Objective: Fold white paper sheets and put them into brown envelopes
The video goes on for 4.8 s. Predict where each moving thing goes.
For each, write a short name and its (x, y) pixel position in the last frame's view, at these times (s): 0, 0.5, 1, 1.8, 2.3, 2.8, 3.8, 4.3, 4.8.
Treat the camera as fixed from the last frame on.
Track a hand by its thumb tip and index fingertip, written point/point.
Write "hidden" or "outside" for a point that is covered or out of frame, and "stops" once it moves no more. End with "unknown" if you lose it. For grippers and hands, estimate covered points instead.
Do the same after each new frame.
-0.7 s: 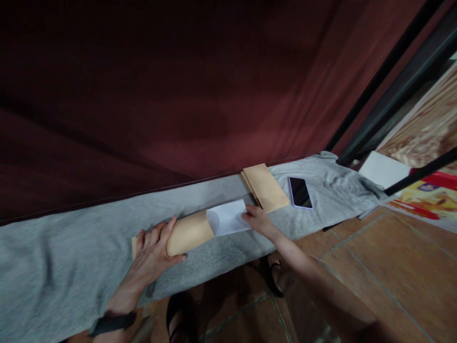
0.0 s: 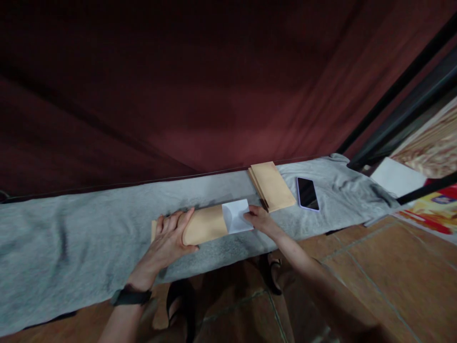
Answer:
brown envelope: (193, 227) (203, 226) (203, 226) (204, 226) (210, 201) (200, 201) (210, 196) (213, 209) (213, 210)
left hand: (194, 243)/(193, 209) (203, 244)/(201, 209) (204, 243)/(202, 209) (204, 243)/(202, 210) (195, 215)/(182, 211) (209, 215)/(206, 211) (217, 217)/(212, 211) (212, 222)/(208, 216) (217, 226)/(209, 214)
right hand: (246, 217)/(243, 219) (237, 220)/(234, 222) (233, 223)/(231, 228) (231, 222)/(230, 220) (235, 211)/(236, 211) (225, 220)/(224, 219) (231, 219)/(229, 214) (234, 227)/(226, 213) (232, 231)/(225, 212)

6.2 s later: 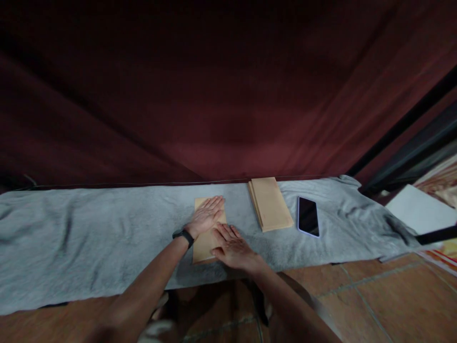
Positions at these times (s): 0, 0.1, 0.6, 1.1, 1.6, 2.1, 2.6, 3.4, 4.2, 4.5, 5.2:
left hand: (221, 212)/(224, 200) (220, 217)/(223, 205) (219, 238)/(223, 222) (228, 270)/(221, 241) (231, 283)/(227, 256) (232, 292)/(229, 255) (221, 281)/(222, 256) (205, 264)/(214, 254) (213, 220)/(216, 207) (219, 222)/(223, 209) (216, 238)/(224, 227)
right hand: (212, 252)/(212, 232) (215, 254)/(213, 233) (225, 270)/(216, 244) (227, 252)/(215, 245) (205, 252)/(200, 242) (202, 232)/(200, 220) (204, 225)/(205, 211) (210, 271)/(206, 244) (217, 274)/(208, 254) (218, 273)/(207, 258) (218, 260)/(211, 257)

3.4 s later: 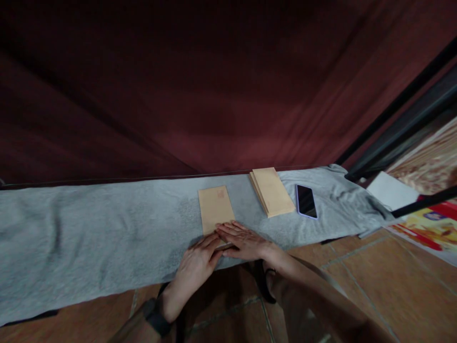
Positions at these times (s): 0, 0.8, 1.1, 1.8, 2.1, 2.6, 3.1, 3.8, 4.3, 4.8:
brown envelope: (218, 214) (218, 217) (218, 217) (218, 214) (218, 212) (217, 212) (218, 213) (218, 213) (218, 211) (228, 199)
left hand: (218, 251)/(225, 240) (219, 209)/(220, 198) (225, 211)/(227, 199) (224, 226)/(230, 216) (222, 236)/(228, 224) (218, 245)/(221, 243) (214, 240)/(216, 238) (212, 240)/(209, 223) (223, 235)/(203, 212) (230, 232)/(226, 226)
right hand: (223, 256)/(215, 233) (230, 258)/(218, 242) (230, 257)/(218, 245) (229, 246)/(222, 244) (228, 242)/(226, 244) (233, 241)/(234, 241) (233, 238)/(228, 234) (225, 263)/(224, 236) (223, 246)/(227, 223) (234, 220)/(218, 225)

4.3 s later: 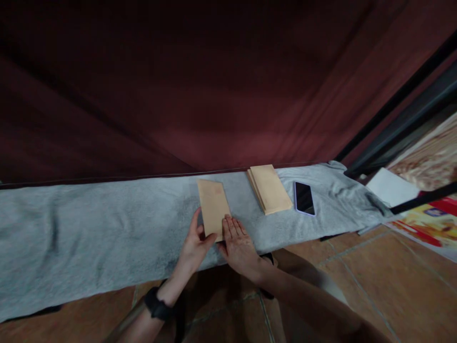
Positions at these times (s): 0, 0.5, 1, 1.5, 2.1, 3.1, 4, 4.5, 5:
brown envelope: (214, 209) (225, 197) (219, 211) stops
left hand: (219, 233)/(200, 210) (225, 230)/(222, 224) (217, 236)/(208, 227) (207, 224)/(208, 223) (230, 194)/(231, 185) (228, 259)/(233, 239) (219, 257)/(226, 240) (221, 260)/(226, 241) (221, 261)/(226, 241)
right hand: (220, 243)/(224, 221) (230, 217)/(215, 223) (232, 220)/(232, 206) (217, 247)/(215, 225) (214, 255)/(212, 229) (223, 223)/(217, 215) (220, 222)/(216, 213) (217, 222)/(214, 210) (216, 202)/(220, 189)

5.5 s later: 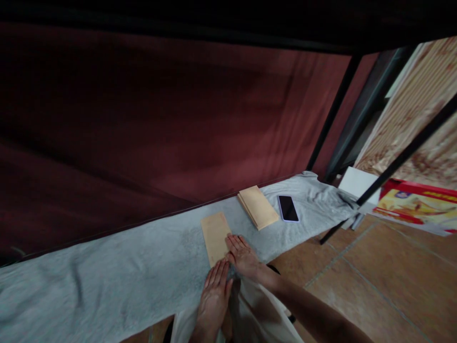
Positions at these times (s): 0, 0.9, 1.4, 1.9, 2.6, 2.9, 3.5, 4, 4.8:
brown envelope: (218, 239) (219, 239) (220, 238) (219, 236) (226, 234) (227, 234) (235, 227) (242, 221) (262, 203)
left hand: (227, 281)/(229, 264) (228, 234)/(227, 222) (226, 276)/(219, 257) (224, 271)/(217, 257) (231, 262)/(227, 257) (233, 262)/(231, 258) (232, 258)/(224, 241) (237, 253)/(232, 238) (264, 221)/(258, 219)
right hand: (228, 255)/(226, 240) (234, 273)/(229, 254) (241, 261)/(237, 250) unknown

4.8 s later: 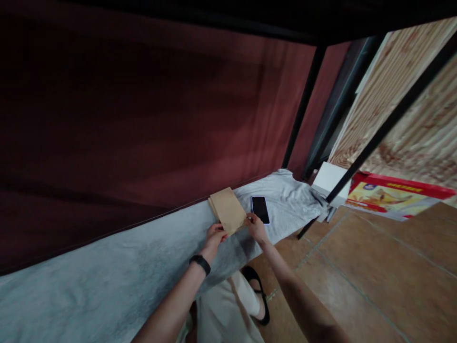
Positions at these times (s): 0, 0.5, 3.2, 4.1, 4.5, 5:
smartphone in a lilac case: (260, 210) (260, 210) (259, 209) (252, 235) (191, 313) outside
left hand: (230, 230)/(225, 227) (226, 222)/(223, 222) (227, 264)/(227, 246) unknown

